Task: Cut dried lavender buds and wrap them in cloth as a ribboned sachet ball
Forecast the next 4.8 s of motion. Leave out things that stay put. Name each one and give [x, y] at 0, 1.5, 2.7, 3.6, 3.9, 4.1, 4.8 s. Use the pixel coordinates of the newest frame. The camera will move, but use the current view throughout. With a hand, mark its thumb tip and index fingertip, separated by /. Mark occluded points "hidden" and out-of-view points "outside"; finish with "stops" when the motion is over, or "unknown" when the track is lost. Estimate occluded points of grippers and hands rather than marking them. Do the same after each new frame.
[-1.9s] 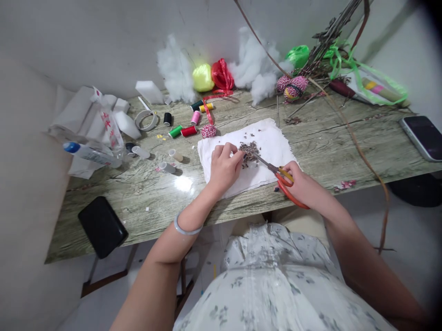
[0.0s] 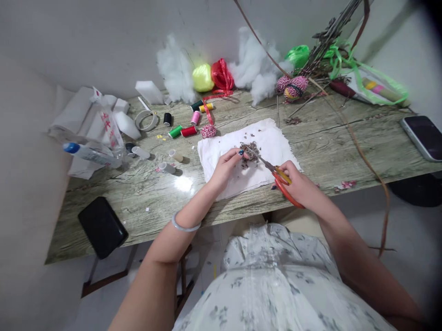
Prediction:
scissors with orange and yellow handles: [275, 171] [276, 171] [277, 171] [282, 159] [293, 162] [294, 158] [294, 152]
left hand: [242, 154]/[247, 159] [244, 155]/[247, 161] [245, 155]/[249, 161] [243, 156]/[244, 161] [238, 159]/[234, 162] [242, 167]/[252, 156] [289, 197]/[287, 193]
right hand: [273, 181]/[280, 176] [275, 181]/[282, 176] [274, 181]/[283, 177] [281, 170]/[289, 163] [292, 173]/[301, 167] [291, 169]/[300, 162] [293, 162]/[301, 156]

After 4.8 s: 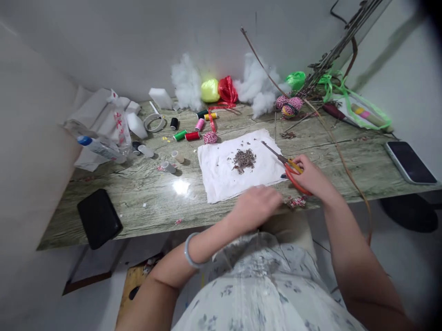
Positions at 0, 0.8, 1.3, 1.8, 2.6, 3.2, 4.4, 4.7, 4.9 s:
scissors with orange and yellow handles: [287, 163] [284, 175] [268, 172] stops
left hand: [277, 203]/[276, 200] [223, 170]/[226, 169] [242, 160]/[240, 161] [243, 161]/[239, 162] [242, 163]/[240, 164] stops
right hand: [285, 172]/[292, 167] [285, 184]/[289, 178] [270, 182]/[274, 173] [267, 184]/[273, 174] [268, 183]/[273, 178] stops

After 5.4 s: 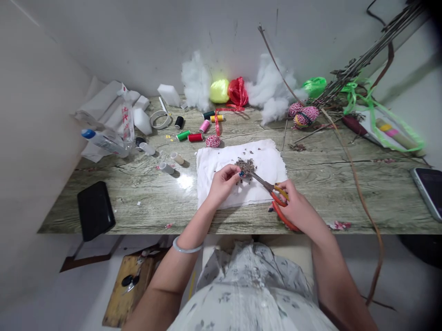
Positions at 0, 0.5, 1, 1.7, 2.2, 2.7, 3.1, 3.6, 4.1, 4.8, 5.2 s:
scissors with orange and yellow handles: [273, 190] [270, 190] [272, 190] [273, 190] [274, 190] [279, 189] [278, 186] [281, 185] [286, 183] [290, 184] [291, 184]
right hand: [271, 203]/[278, 192] [267, 205]/[276, 193] [270, 202]/[278, 196] [274, 200]/[279, 195] [271, 205]/[280, 194] [277, 201]/[285, 194] [276, 199]/[287, 187] [289, 198]/[294, 190] [305, 189]/[301, 185] [311, 189]/[305, 186] [312, 189]/[307, 187]

